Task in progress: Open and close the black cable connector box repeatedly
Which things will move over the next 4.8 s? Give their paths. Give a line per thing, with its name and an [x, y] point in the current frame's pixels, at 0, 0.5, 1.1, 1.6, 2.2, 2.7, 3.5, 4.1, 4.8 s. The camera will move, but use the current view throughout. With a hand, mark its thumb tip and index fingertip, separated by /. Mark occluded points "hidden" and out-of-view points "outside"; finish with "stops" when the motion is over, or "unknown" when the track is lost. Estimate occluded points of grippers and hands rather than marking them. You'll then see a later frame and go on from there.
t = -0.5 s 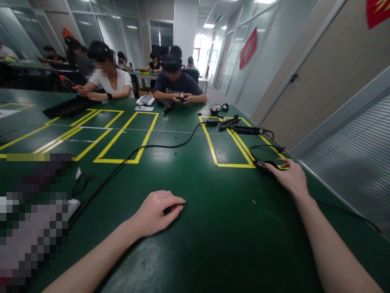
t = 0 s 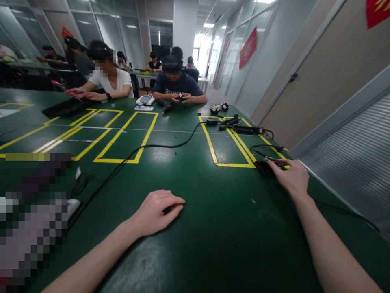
black connector box lid: [262, 165] [244, 162] [185, 200] [187, 191] stops
black connector box base: [266, 170] [246, 168] [188, 223] [189, 223] [191, 221] [191, 221] [191, 221] [190, 214] [190, 212]
circuit board with black power cable: [272, 163] [250, 165] [189, 213] [190, 210] [188, 206] [188, 201] [191, 214] [189, 208] [189, 207]
left hand: [181, 206]/[186, 206] [182, 206]/[186, 206] [188, 222]/[190, 207] [184, 227]/[188, 199] [182, 210]/[183, 202] [174, 203]/[178, 202] [177, 212]/[178, 215] [175, 209]/[178, 210] [174, 203]/[175, 208]
right hand: [266, 162]/[272, 163] [240, 167]/[244, 167] [191, 219]/[186, 207] [192, 216]/[190, 208] [191, 213]/[187, 201] [199, 203]/[192, 194] [202, 210]/[206, 214] [198, 207]/[200, 209] [200, 200]/[203, 204]

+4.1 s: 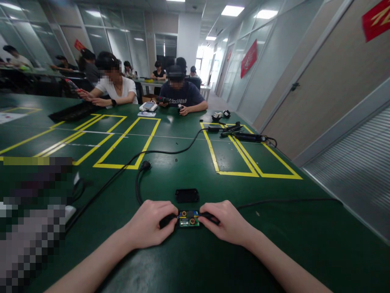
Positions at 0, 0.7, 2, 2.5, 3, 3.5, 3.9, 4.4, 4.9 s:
black connector box lid: [187, 195] [187, 195] [188, 201] [189, 205] [188, 217] [188, 218] [186, 218] [190, 213] [193, 215]
left hand: [174, 219]/[177, 221] [174, 213]/[174, 218] [177, 201]/[181, 198] [176, 205]/[182, 203] [179, 208]/[180, 212] [186, 228]/[189, 212] [186, 223]/[187, 212] [189, 220]/[191, 209] [187, 221]/[194, 207]
right hand: [198, 218]/[201, 219] [201, 210]/[203, 215] [200, 207]/[195, 206] [199, 209]/[193, 204] [197, 222]/[192, 213] [193, 231]/[186, 216] [190, 228]/[186, 213] [191, 222]/[188, 213] [194, 219]/[190, 212]

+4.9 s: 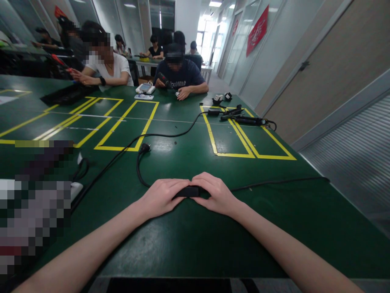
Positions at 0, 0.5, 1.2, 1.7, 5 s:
black connector box lid: [191, 190] [190, 190] [195, 191] [251, 134] hidden
black connector box base: [191, 195] [190, 195] [196, 196] [248, 137] hidden
left hand: [186, 196]/[192, 184] [186, 194]/[193, 183] [185, 193]/[194, 186] [185, 195]/[190, 188] [185, 196]/[187, 197]
right hand: [192, 194]/[188, 188] [193, 192]/[188, 187] [190, 201]/[195, 193] [256, 138]/[262, 147] unknown

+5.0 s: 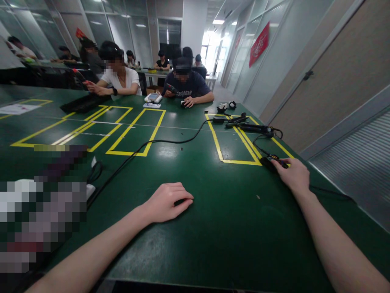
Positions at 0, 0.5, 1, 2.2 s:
black connector box lid: hidden [226, 167] [199, 195] [196, 187]
black connector box base: hidden [222, 179] [201, 225] [201, 217]
circuit board with black power cable: hidden [226, 173] [201, 209] [198, 201]
left hand: [192, 201]/[193, 203] [192, 200]/[194, 203] [198, 215]/[191, 202] [192, 205]/[193, 197]

